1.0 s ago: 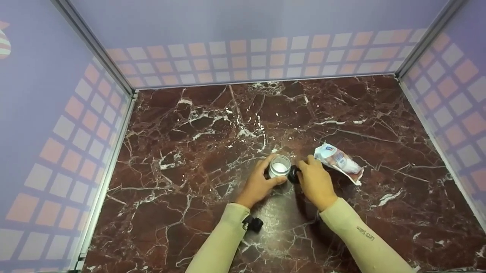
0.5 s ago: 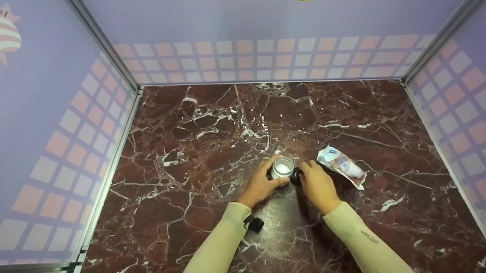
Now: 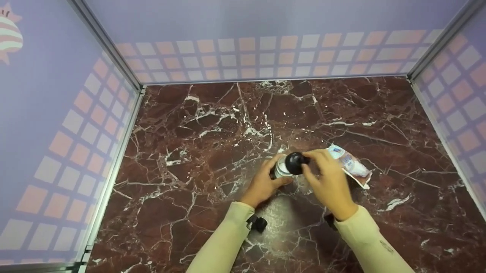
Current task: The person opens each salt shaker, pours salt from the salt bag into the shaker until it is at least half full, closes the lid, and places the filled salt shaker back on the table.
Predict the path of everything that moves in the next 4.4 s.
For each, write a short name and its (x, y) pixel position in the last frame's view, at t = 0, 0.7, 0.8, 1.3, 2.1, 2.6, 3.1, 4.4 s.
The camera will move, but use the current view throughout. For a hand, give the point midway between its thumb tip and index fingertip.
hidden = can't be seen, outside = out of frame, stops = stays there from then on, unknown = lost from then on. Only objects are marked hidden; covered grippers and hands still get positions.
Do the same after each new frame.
black salt shaker lid: (295, 162) (286, 165) stops
right hand: (301, 156) (286, 155) (288, 153) (283, 161) (282, 160) (280, 160) (286, 160) (285, 161)

